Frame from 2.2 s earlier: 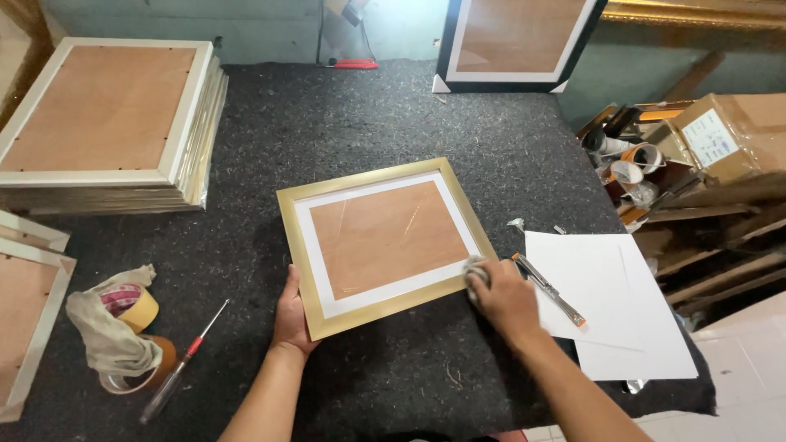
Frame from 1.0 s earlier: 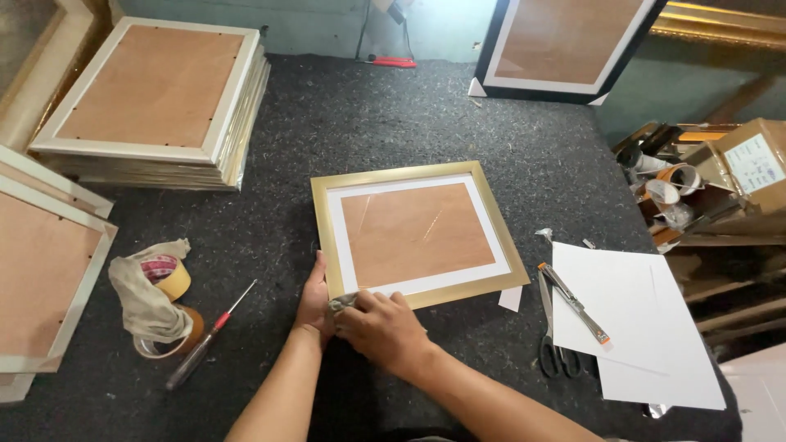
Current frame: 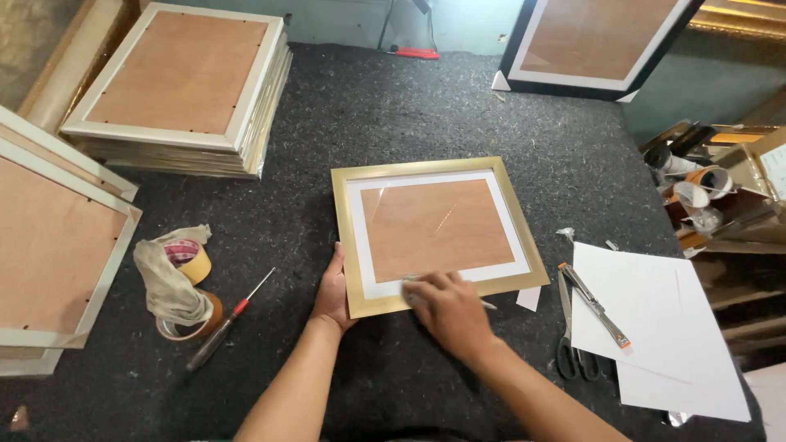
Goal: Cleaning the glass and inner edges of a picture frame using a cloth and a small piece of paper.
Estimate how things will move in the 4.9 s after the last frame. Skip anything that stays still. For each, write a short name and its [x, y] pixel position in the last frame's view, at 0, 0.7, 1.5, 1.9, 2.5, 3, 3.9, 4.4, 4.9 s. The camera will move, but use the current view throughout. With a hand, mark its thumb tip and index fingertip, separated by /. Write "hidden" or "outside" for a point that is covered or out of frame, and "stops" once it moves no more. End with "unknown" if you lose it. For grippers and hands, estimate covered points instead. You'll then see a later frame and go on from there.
small grey wiping cloth: [413, 290] [358, 298] [510, 271] [366, 289] [352, 297] [484, 239] [376, 276] [504, 268] [402, 293]
right hand: [414, 301]/[404, 289] [363, 315]/[352, 298] [504, 279]/[504, 264] [367, 310]/[360, 299] [357, 314]/[347, 300] [477, 245]/[478, 230] [377, 281]/[373, 261] [492, 274]/[491, 266] [400, 301]/[397, 285]

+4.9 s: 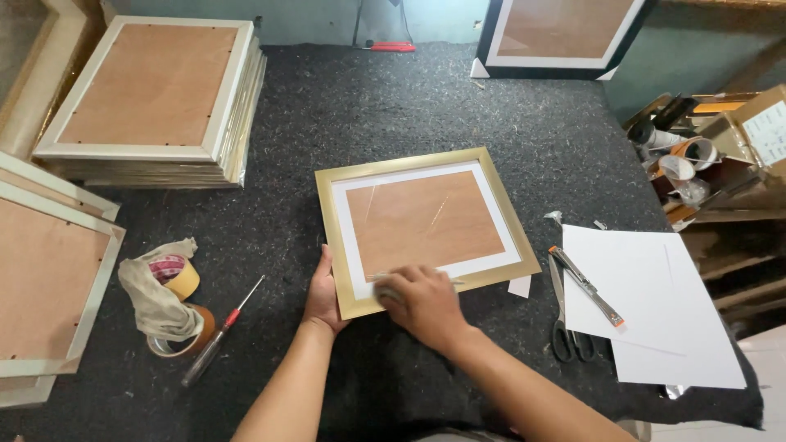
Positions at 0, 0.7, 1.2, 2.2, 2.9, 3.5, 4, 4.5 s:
small grey wiping cloth: [388, 291] [371, 293] [513, 256] [528, 257] [456, 273] [473, 267] [380, 287] [527, 259]
right hand: [387, 299]/[382, 284] [377, 310]/[372, 293] [503, 257]/[508, 242] [519, 259]/[525, 249] [450, 281]/[456, 269] [467, 280]/[468, 262] [384, 300]/[381, 292] [521, 266]/[523, 257]

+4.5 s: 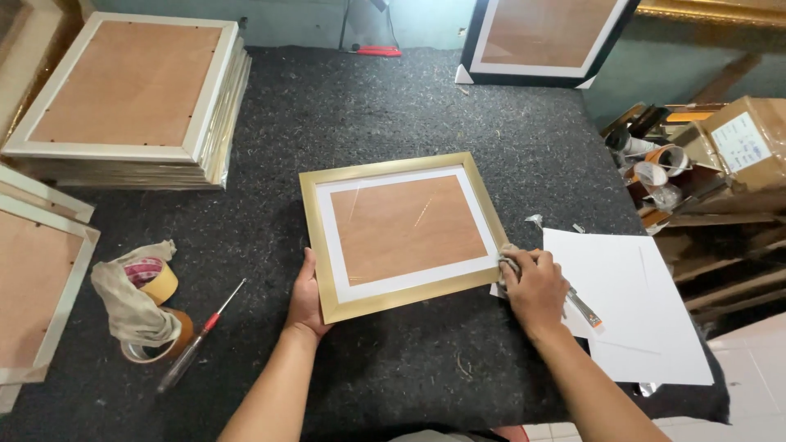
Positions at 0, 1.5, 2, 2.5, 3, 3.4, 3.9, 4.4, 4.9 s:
gold picture frame with white mat: [407, 230] [408, 232] [408, 231] [409, 230] [409, 230] [410, 229] [415, 236] [436, 267] [448, 215]
small grey wiping cloth: [508, 262] [395, 291] [406, 288] [389, 281] [472, 256] [379, 289] [514, 255] [567, 264] [539, 290]
left hand: [311, 246]/[349, 241] [312, 244]/[352, 242] [311, 243]/[352, 241] [311, 245]/[349, 241] [312, 246]/[349, 240] [323, 250]/[356, 244] [339, 265]/[343, 244] [320, 296]/[345, 288] [302, 227]/[378, 191]
right hand: [503, 268]/[505, 259] [393, 296]/[394, 288] [401, 297]/[395, 288] [388, 291]/[384, 281] [464, 267]/[461, 254] [381, 295]/[379, 287] [519, 259]/[511, 246] [558, 218]/[539, 240] [539, 254]/[517, 250]

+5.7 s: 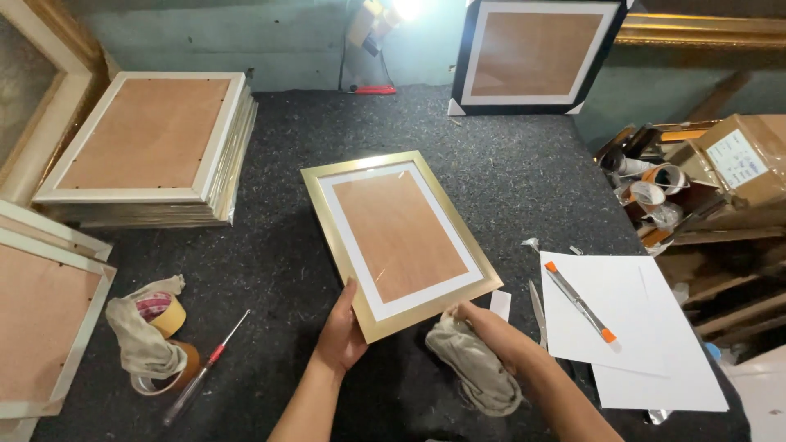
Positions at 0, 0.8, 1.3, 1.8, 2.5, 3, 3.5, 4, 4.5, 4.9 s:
small grey wiping cloth: [473, 365] [479, 280] [409, 312] [375, 320] [409, 310] [485, 286] [449, 299] [425, 307] [473, 291] [468, 293]
left hand: [354, 279]/[380, 264] [323, 273]/[369, 265] [304, 280]/[361, 268] stops
right hand: [452, 310]/[443, 331] [472, 293]/[471, 277] [408, 319]/[404, 308] [376, 330]/[374, 323] [410, 325]/[407, 306] [479, 294]/[478, 281] [445, 303]/[442, 289] [431, 316]/[425, 301] [472, 297]/[469, 283] [467, 299]/[464, 284]

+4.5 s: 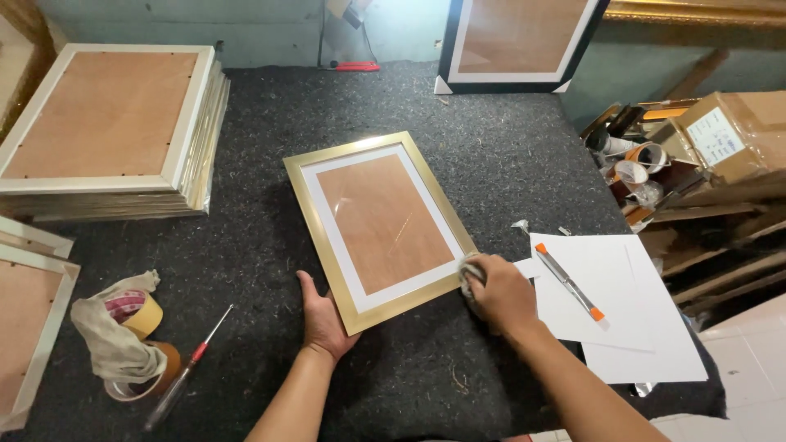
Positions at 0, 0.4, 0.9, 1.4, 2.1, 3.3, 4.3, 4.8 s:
small grey wiping cloth: [470, 275] [465, 277] [483, 272] [353, 305] [400, 295] [418, 285] [399, 306] [451, 276]
right hand: [469, 281]/[465, 267] [464, 284]/[461, 269] [478, 269]/[478, 256] [353, 320]/[355, 320] [400, 306]/[396, 293] [410, 301]/[405, 290] [407, 316]/[396, 298] [454, 288]/[449, 272]

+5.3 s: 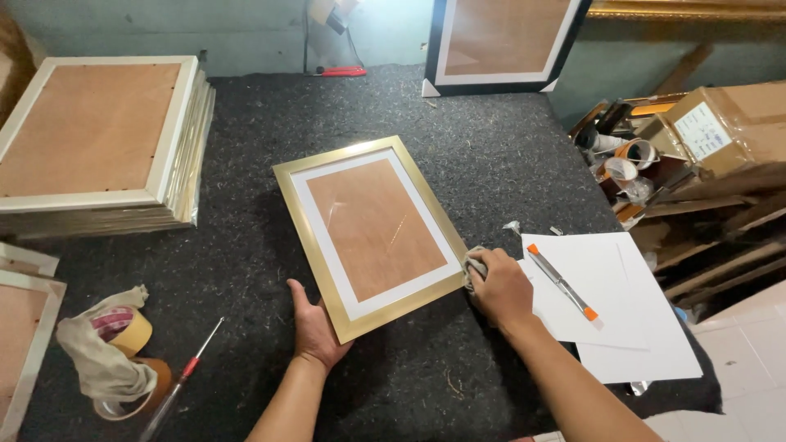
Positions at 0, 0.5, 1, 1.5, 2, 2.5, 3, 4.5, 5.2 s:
small grey wiping cloth: [474, 268] [332, 320] [479, 276] [473, 274] [404, 294] [447, 279] [370, 305] [416, 301] [468, 286]
right hand: [468, 272]/[465, 263] [338, 341]/[332, 334] [473, 281]/[473, 267] [466, 283]/[464, 270] [404, 304]/[397, 292] [443, 285]/[434, 271] [372, 318]/[364, 303] [416, 315]/[406, 300] [468, 294]/[463, 277]

